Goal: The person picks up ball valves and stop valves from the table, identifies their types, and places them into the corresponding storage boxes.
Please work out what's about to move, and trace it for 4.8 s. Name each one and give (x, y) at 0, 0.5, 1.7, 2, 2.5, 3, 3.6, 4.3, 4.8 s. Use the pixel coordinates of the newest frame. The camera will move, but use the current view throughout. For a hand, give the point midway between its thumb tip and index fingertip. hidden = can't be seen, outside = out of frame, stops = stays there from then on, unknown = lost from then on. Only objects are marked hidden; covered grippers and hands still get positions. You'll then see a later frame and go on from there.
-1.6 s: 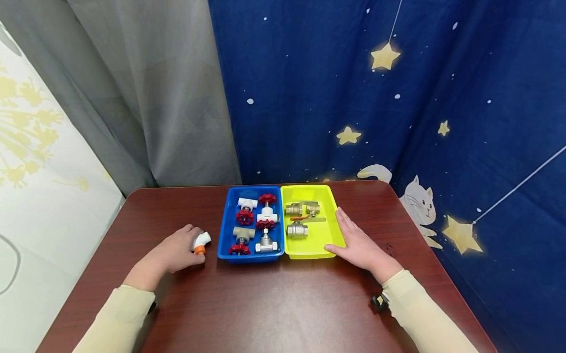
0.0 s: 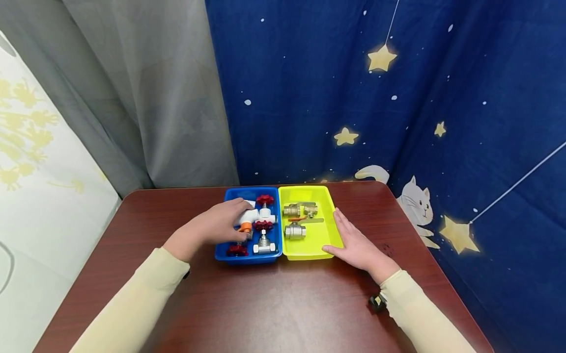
white plastic ball valve with orange handle: (248, 221) (276, 218) (319, 220) (323, 220) (325, 223) (327, 227) (326, 231) stops
left hand: (247, 224) (276, 222) (318, 224) (322, 224) (323, 226) (324, 229) (321, 233) stops

